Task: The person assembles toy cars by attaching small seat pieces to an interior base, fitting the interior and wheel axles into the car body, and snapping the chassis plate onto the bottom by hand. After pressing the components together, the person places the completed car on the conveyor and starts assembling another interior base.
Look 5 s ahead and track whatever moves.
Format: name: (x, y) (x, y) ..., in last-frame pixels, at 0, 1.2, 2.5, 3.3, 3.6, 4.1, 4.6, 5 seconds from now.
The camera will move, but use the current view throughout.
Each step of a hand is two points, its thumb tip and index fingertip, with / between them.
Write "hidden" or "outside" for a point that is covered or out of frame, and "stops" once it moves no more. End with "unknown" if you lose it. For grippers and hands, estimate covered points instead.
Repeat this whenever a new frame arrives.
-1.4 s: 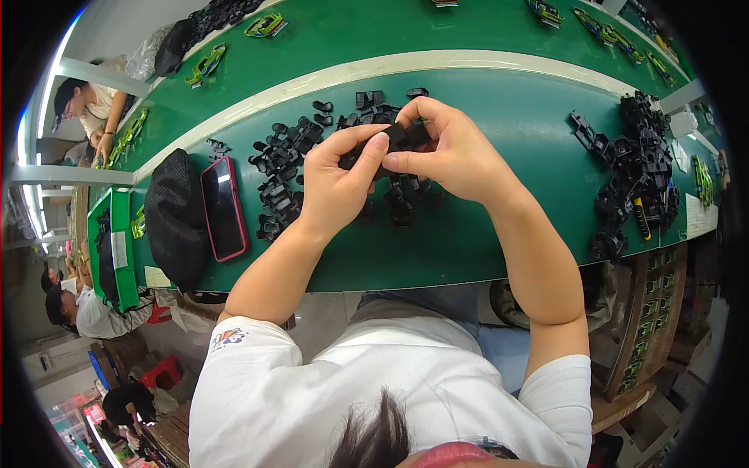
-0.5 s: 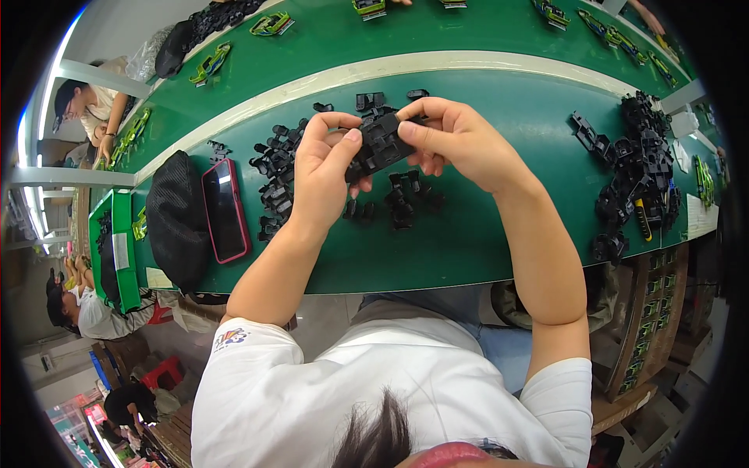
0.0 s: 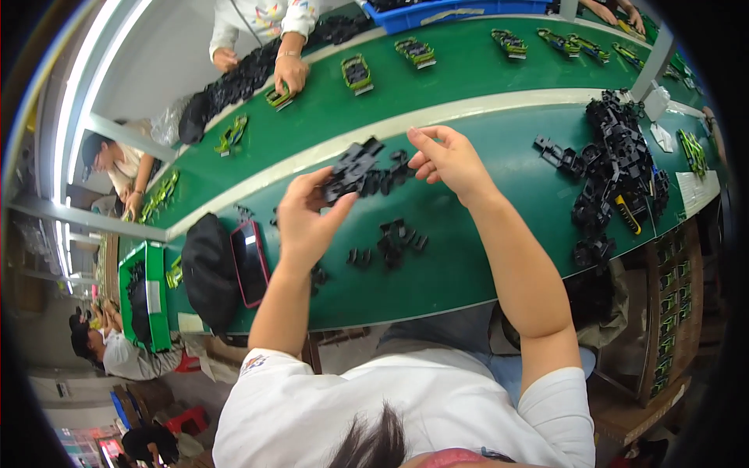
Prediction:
black plastic interior base: (558, 156) (565, 158) (363, 192) (360, 203) (358, 202) (360, 210) (365, 201) (374, 191)
small black seat piece: hidden hidden (389, 180) (359, 202) (360, 201) (367, 208) (371, 200) (372, 193)
left hand: (349, 196)/(330, 171) (541, 159)/(555, 137) (348, 204)/(346, 176) (336, 191)/(350, 184) (339, 192)/(349, 185) (354, 208)/(354, 191) (367, 211)/(353, 187) (372, 218)/(353, 183)
right hand: (404, 131)/(407, 142) (422, 137)/(430, 135) (396, 167)/(389, 162) (375, 212)/(375, 193) (374, 211)/(368, 180) (377, 203)/(380, 190) (384, 203)/(378, 184) (390, 196)/(386, 166)

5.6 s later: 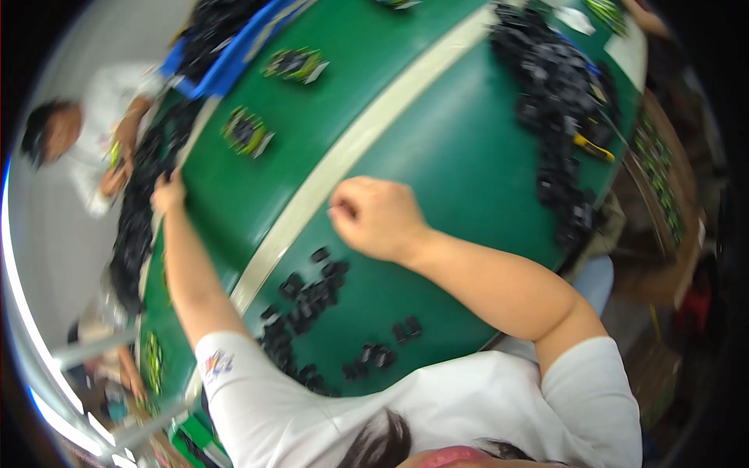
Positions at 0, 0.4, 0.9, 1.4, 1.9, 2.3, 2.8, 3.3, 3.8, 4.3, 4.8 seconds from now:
black plastic interior base: hidden hidden (536, 123) (356, 129) (440, 135) (469, 111) (476, 104) stops
black plastic interior base: hidden hidden hidden (489, 159) (489, 159) (501, 151) (491, 161) stops
black plastic interior base: (577, 222) (577, 222) (577, 222) (577, 222) (577, 222) (542, 178) (546, 171) stops
lime green toy car body: hidden hidden (626, 52) (626, 52) (626, 52) (626, 52) (592, 35) (607, 44) (461, 229) (476, 235) (459, 254)
black chassis plate: hidden hidden hidden (627, 48) (627, 48) (627, 48) (598, 31) (617, 42) (467, 228) (479, 237) (435, 246)
left hand: (172, 172)/(155, 180) (352, 111)/(360, 87) (499, 143)/(516, 133) (343, 139)/(333, 133) (439, 154)/(412, 123) (460, 123)/(438, 103) (429, 235)/(409, 197) (494, 277)/(488, 253) (502, 307)/(424, 250) (509, 277)/(439, 217) (449, 278)/(435, 234)
right hand: (333, 209)/(338, 206) (336, 197)/(342, 196) (309, 215)/(303, 195) (334, 205)/(330, 202) (516, 239)/(538, 182) (499, 203)/(514, 123) (593, 56)/(597, 20) (611, 73)/(606, 21) (463, 257)/(476, 183) (508, 261)/(525, 196) (531, 259)/(529, 215)

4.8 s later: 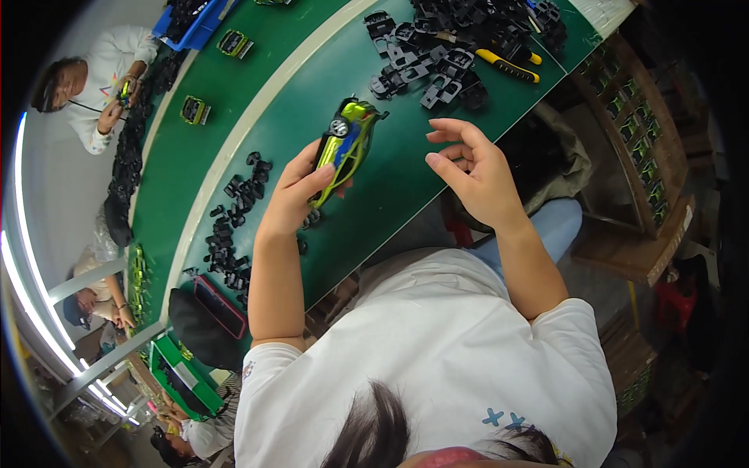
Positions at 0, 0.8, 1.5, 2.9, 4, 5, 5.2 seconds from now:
lime green toy car body: (344, 147) (368, 173) stops
black chassis plate: (328, 143) (351, 175) (376, 175) (330, 128) stops
metal axle with black wheels: hidden hidden hidden (344, 183) (308, 185) (295, 186) (295, 186)
metal axle with black wheels: (336, 125) (372, 164) (392, 167) (400, 162) (408, 157) hidden hidden
left hand: (336, 168)/(342, 140) (357, 217)/(345, 141) (371, 197)/(352, 141) (357, 203)/(328, 134) (341, 202)/(309, 152) (355, 211)/(334, 162) (356, 207)/(334, 156)
right hand: (429, 161)/(431, 123) (393, 197)/(398, 128) (398, 167)/(403, 156) (412, 191)/(387, 135) (417, 186)/(411, 127) (407, 192)/(382, 166) (395, 194)/(360, 176)

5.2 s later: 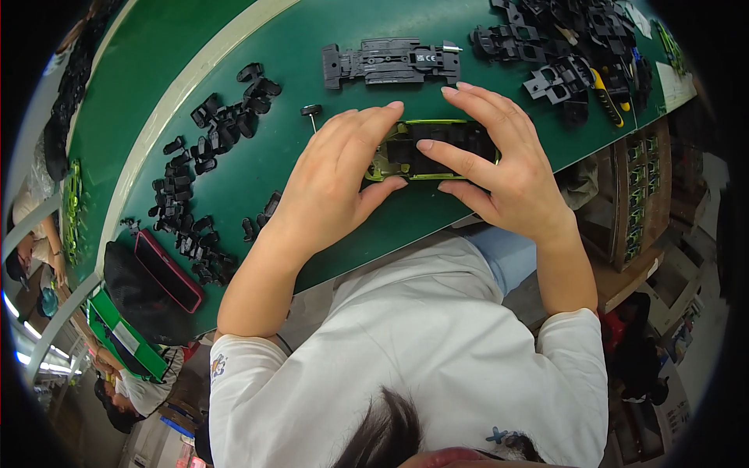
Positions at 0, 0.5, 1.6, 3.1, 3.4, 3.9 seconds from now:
black chassis plate: (391, 62) (391, 62) (391, 62) (391, 62) (391, 62) (426, 34)
metal axle with black wheels: (315, 129) (315, 129) (315, 129) (393, 144) stops
metal axle with black wheels: hidden hidden (516, 143) (476, 149) stops
left hand: (392, 179)/(398, 107) (393, 181)/(409, 115) (337, 178)/(315, 91) (395, 181)/(401, 110) (391, 187)/(396, 103) (381, 187)/(377, 94)
right hand: (451, 180)/(427, 149) (450, 178)/(422, 148) (512, 165)/(520, 128) (471, 179)/(475, 113) (475, 114)/(478, 41) (453, 69)/(455, 8)

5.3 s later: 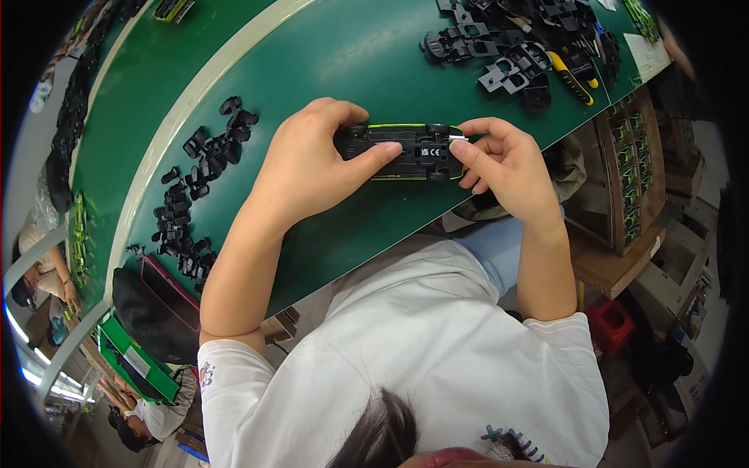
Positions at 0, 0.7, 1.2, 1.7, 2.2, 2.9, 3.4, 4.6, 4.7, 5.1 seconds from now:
lime green toy car body: (401, 152) (403, 161) (429, 198) (417, 201) (386, 172) (386, 172) (387, 175) (366, 159) (366, 159) (359, 154)
black chassis plate: (401, 152) (403, 161) (429, 198) (417, 201) (386, 172) (386, 172) (387, 175) (366, 159) (366, 158) (359, 154)
metal axle with black wheels: hidden (357, 187) (403, 240) (399, 244) (387, 220) (388, 222) (389, 224) (377, 206) (379, 206) (376, 200)
metal axle with black wheels: (438, 152) (438, 140) (445, 163) (431, 165) (386, 132) (386, 131) (387, 134) (357, 116) (357, 116) (346, 113)
left hand: (390, 152)/(357, 121) (393, 164)/(368, 157) (428, 203)/(419, 175) (421, 204)/(414, 182) (388, 171)/(385, 143) (388, 171)/(383, 137) (387, 172)/(382, 135) (364, 153)/(360, 124) (366, 152)/(361, 123) (356, 146)/(355, 124)
right hand: (449, 146)/(456, 134) (446, 159)/(452, 129) (442, 182)/(440, 156) (429, 182)/(429, 152) (564, 225)/(466, 146) (486, 187)/(484, 142) (499, 196)/(461, 113) (485, 269)/(435, 212) (501, 262)/(452, 202) (431, 220)/(439, 190)

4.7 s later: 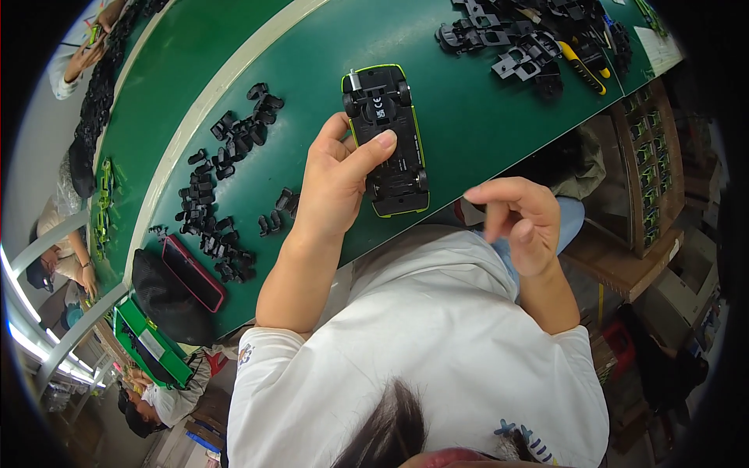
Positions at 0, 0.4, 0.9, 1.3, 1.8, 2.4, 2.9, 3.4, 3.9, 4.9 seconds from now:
lime green toy car body: (386, 140) (379, 136) (386, 136) (379, 137) (381, 140) (388, 146) (378, 139) (373, 132) (400, 154) (429, 100)
black chassis plate: (386, 140) (379, 136) (386, 136) (379, 137) (381, 140) (388, 146) (378, 139) (373, 132) (400, 154) (430, 99)
metal axle with black wheels: (398, 186) (395, 180) (406, 178) (406, 173) (403, 175) (409, 184) (419, 166) (415, 157) (426, 198) hidden
metal axle with black wheels: (377, 99) (366, 97) (367, 100) (348, 103) (356, 101) (367, 106) (344, 116) (340, 116) (381, 124) (456, 99)
left hand: (385, 133)/(382, 109) (376, 128)/(376, 109) (384, 130)/(390, 116) (371, 123)/(371, 107) (375, 124)/(380, 111) (387, 130)/(382, 114) (382, 133)/(357, 105) (378, 130)/(343, 101) (413, 157)/(382, 107) (413, 108)/(411, 83)
right hand: (515, 238)/(468, 182) (449, 201)/(456, 173) (400, 201)/(398, 196) (401, 193)/(398, 191) (465, 167)/(453, 164) (519, 212)/(464, 155) (411, 186)/(446, 129) (411, 173)/(438, 124) (425, 209)/(467, 95) (469, 135)/(482, 89)

